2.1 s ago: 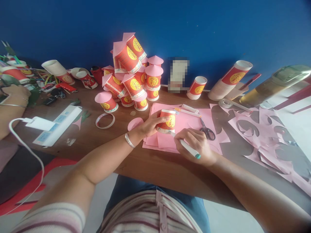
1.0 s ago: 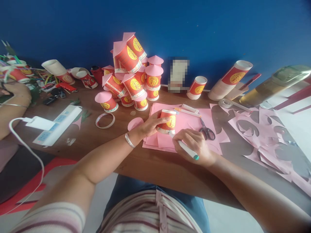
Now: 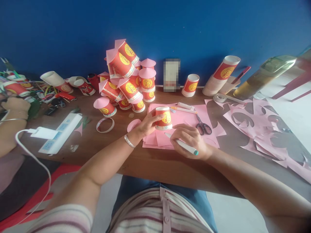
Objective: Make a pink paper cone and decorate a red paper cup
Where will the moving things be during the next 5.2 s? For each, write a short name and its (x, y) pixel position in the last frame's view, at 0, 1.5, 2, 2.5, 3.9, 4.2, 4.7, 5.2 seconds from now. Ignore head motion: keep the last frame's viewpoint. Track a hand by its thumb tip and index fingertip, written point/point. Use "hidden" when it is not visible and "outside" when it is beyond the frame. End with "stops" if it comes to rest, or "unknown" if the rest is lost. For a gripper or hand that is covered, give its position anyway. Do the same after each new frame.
left hand: (165, 115)/(168, 111) (166, 117)/(167, 118) unknown
right hand: (173, 140)/(173, 143) (175, 136)/(174, 140) (176, 134)/(175, 139) stops

